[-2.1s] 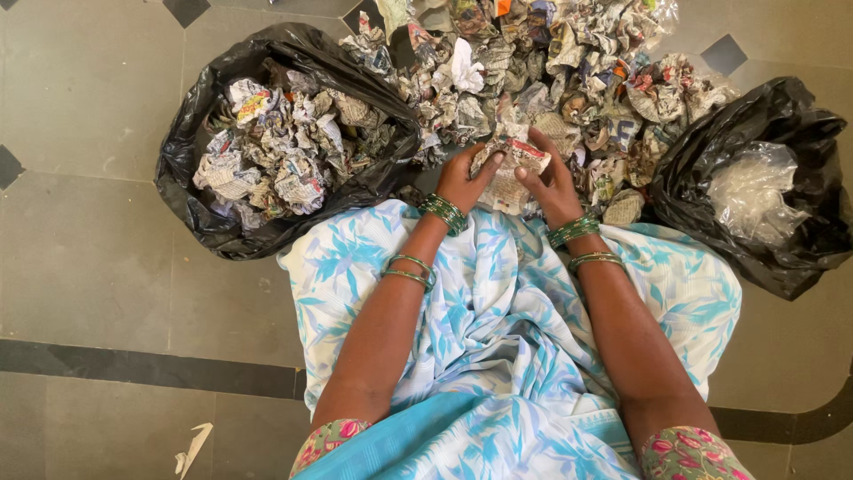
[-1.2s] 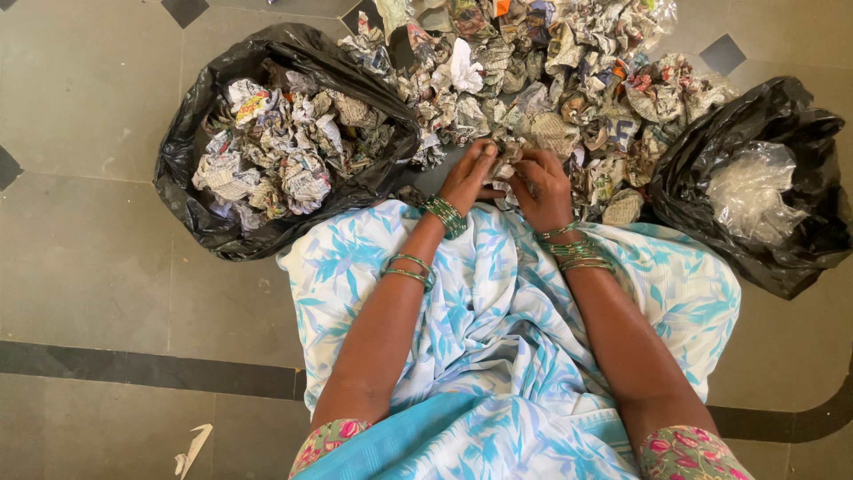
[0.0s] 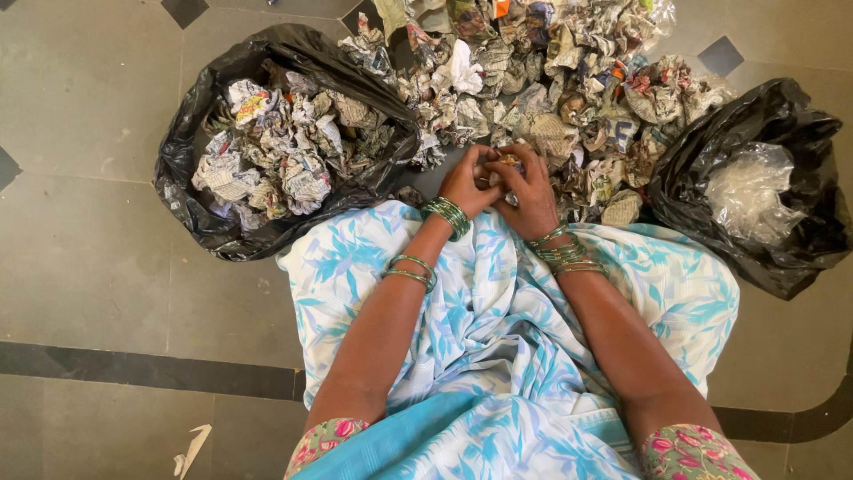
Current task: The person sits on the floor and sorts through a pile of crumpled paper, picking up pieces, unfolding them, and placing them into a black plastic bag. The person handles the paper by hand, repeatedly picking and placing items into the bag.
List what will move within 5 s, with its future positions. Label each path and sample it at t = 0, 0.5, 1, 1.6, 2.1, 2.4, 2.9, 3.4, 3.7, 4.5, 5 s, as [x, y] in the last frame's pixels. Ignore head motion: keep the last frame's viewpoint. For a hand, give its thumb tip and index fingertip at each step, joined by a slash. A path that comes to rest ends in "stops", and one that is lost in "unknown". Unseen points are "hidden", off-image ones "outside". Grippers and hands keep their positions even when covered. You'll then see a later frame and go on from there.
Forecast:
left hand: [504, 185]/[493, 156] [508, 172]/[512, 165] [512, 179]/[518, 163] [505, 172]/[513, 181] [511, 174]/[517, 175] [509, 174]/[509, 166] [519, 186]/[511, 194] [512, 179]/[517, 176] [516, 184]/[507, 191] [506, 171]/[514, 167] [508, 182]/[504, 177]
right hand: [494, 197]/[491, 162] [526, 176]/[520, 174] [518, 182]/[524, 139] [517, 179]/[510, 158] [508, 177]/[509, 161] [492, 197]/[503, 143] [502, 181]/[491, 159] [503, 191]/[505, 141] [515, 188]/[496, 154] [519, 189]/[501, 154] [504, 198]/[495, 149]

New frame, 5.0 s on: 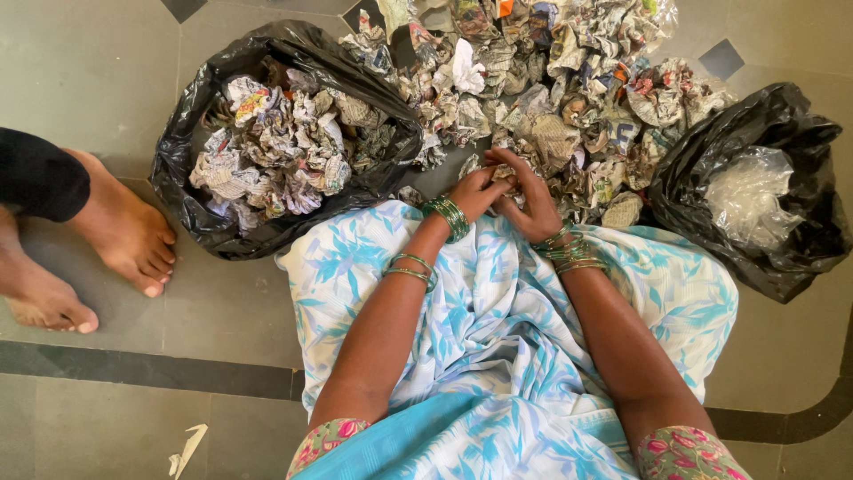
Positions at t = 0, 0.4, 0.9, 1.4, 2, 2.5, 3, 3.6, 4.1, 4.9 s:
crumpled newspaper scrap with red print: [504, 176] [513, 171] [516, 168] [419, 141] [203, 110] stops
large crumpled newspaper piece: [554, 139] [554, 139] [554, 139] [554, 139] [554, 139] [554, 139] [544, 136] [519, 148] [513, 147] [507, 149]
left hand: [509, 181]/[505, 177] [504, 165]/[506, 189] [507, 172]/[500, 183] [467, 155]/[484, 150] [495, 163]/[485, 144] [491, 170]/[485, 152] [490, 170]/[483, 153] [486, 150]/[492, 148] [486, 162]/[484, 158] [469, 134]/[467, 161]
right hand: [505, 198]/[497, 148] [522, 165]/[526, 158] [530, 163]/[529, 190] [425, 145]/[413, 125] [529, 149]/[518, 122] [547, 155]/[541, 125] [547, 159]/[562, 115] [526, 168]/[535, 148] [525, 178]/[560, 131] [544, 145]/[556, 132]

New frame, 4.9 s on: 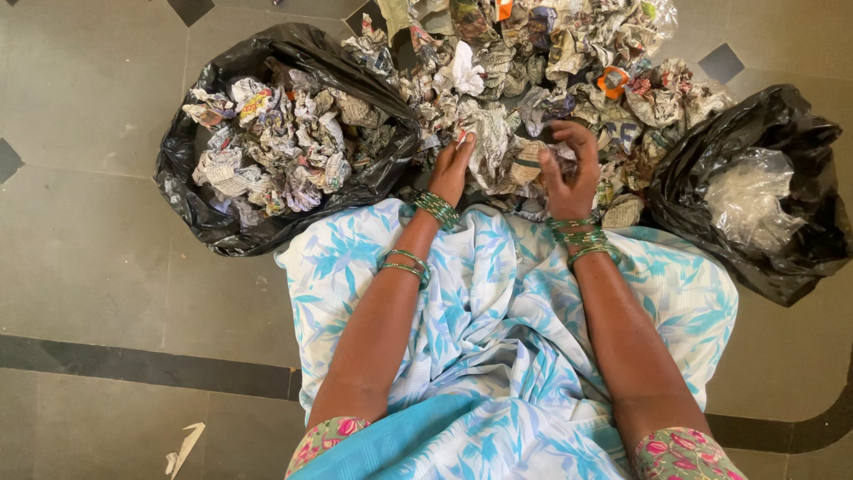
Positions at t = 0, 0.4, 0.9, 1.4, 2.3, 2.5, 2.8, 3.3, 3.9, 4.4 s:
large crumpled newspaper piece: [507, 151] [504, 153] [503, 154] [504, 156] [534, 123] [524, 138] [525, 151] [491, 119] [482, 124] [481, 122]
left hand: [470, 137]/[467, 164] [474, 146]/[485, 138] [447, 136]/[457, 121] [435, 126]/[435, 128] [443, 132]/[444, 123] [430, 127]/[433, 128] [431, 124]/[430, 122] [465, 133]/[479, 132] [478, 151]/[436, 113] [476, 157]/[433, 109]
right hand: [544, 148]/[556, 134] [527, 155]/[534, 146] [555, 142]/[552, 136] [564, 137]/[566, 137] [613, 123]/[611, 127] [623, 123]/[614, 153] [621, 121]/[604, 124] [493, 184]/[497, 147] [485, 183]/[537, 116] [512, 167]/[516, 134]

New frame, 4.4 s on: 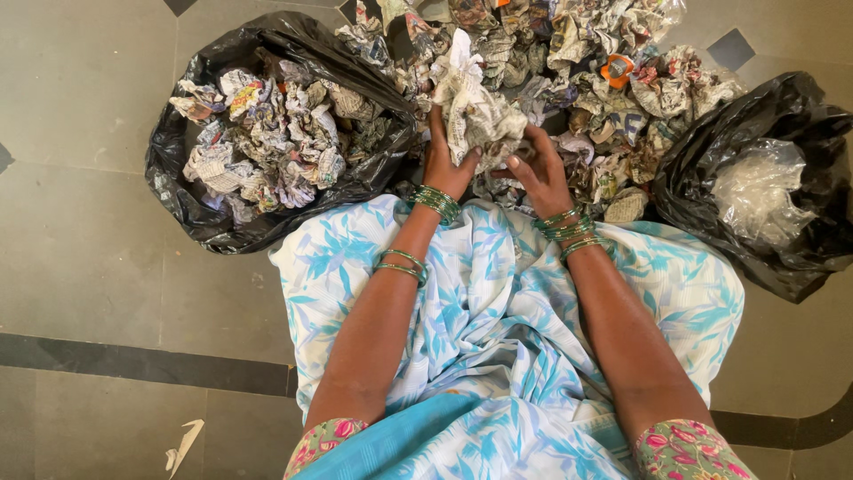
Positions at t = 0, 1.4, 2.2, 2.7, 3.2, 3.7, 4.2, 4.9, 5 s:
large crumpled newspaper piece: [480, 117] [483, 175] [516, 157] [486, 195] [499, 187] [501, 186] [471, 200] [413, 171] [404, 167]
left hand: [476, 153]/[432, 104] [472, 138]/[474, 164] [483, 118]/[523, 139] [469, 166]/[488, 160] [487, 175]/[505, 167] [505, 183]/[488, 145] [432, 165]/[450, 145] [448, 161]/[494, 149] [476, 168]/[506, 168]
right hand: [512, 162]/[516, 129] [481, 195]/[501, 138] [527, 173]/[532, 148] [475, 209]/[485, 199] [500, 174]/[502, 149] [509, 182]/[512, 142] [475, 206]/[462, 189] [481, 189]/[479, 159] [488, 167]/[483, 139]

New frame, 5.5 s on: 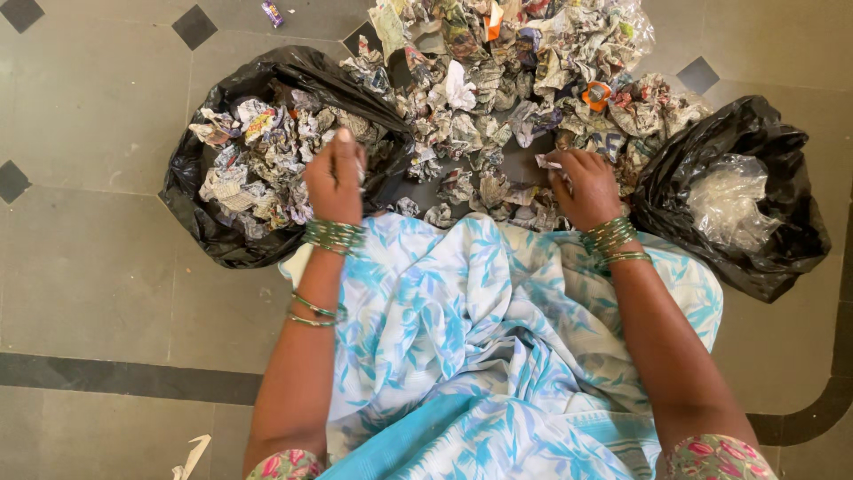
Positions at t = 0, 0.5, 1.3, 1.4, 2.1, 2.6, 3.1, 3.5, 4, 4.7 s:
large crumpled newspaper piece: [346, 157] [304, 149] hidden hidden hidden [296, 154] stops
crumpled white newspaper strip: [496, 191] [496, 191] [500, 197] [500, 196] [526, 166] [489, 179] [490, 168] [501, 176] [496, 177] [497, 182]
left hand: [345, 135]/[364, 162] [327, 160]/[302, 123] [319, 134]/[287, 94] [333, 153]/[300, 116] [375, 126]/[344, 82] [499, 193]/[494, 179] [492, 173]/[474, 155] [489, 181]/[486, 165] [482, 179]/[476, 166] [481, 171]/[477, 160]
right hand: [553, 177]/[550, 160] [498, 211]/[481, 185] [509, 208]/[501, 184] [508, 207]/[503, 184] [529, 178]/[538, 143] [498, 204]/[508, 159] [513, 183]/[513, 188] [524, 175]/[512, 185] [507, 184]/[513, 182] [519, 179]/[515, 185]

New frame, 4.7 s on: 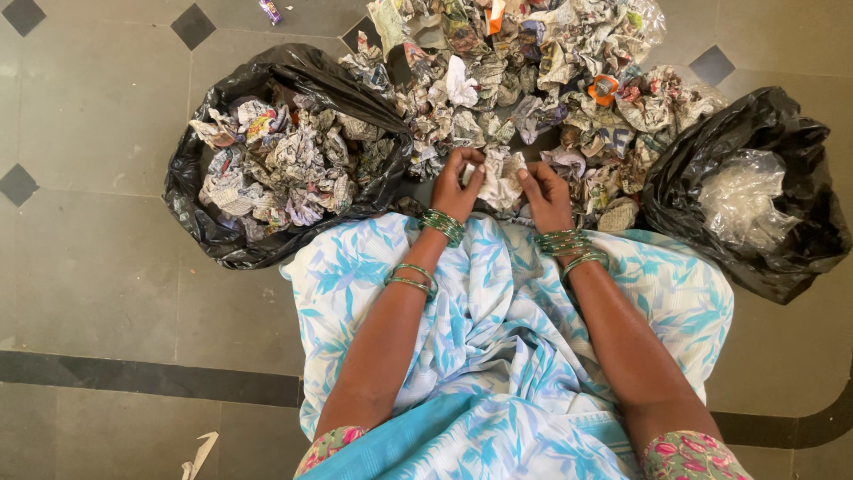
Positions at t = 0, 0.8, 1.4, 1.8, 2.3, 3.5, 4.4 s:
crumpled white newspaper strip: [500, 179] [498, 152] [508, 164] [506, 161] [501, 161] [522, 175] [501, 166]
left hand: [483, 168]/[479, 156] [452, 151]/[444, 141] [431, 143]/[429, 138] [430, 141]/[440, 142] [498, 171]/[485, 152] [514, 196]/[509, 173] [498, 172]/[502, 157]
right hand: [522, 175]/[518, 181] [550, 158]/[560, 152] [591, 143]/[579, 152] [587, 144]/[575, 149] [507, 180]/[497, 170] [523, 171]/[531, 159] [504, 183]/[511, 161]

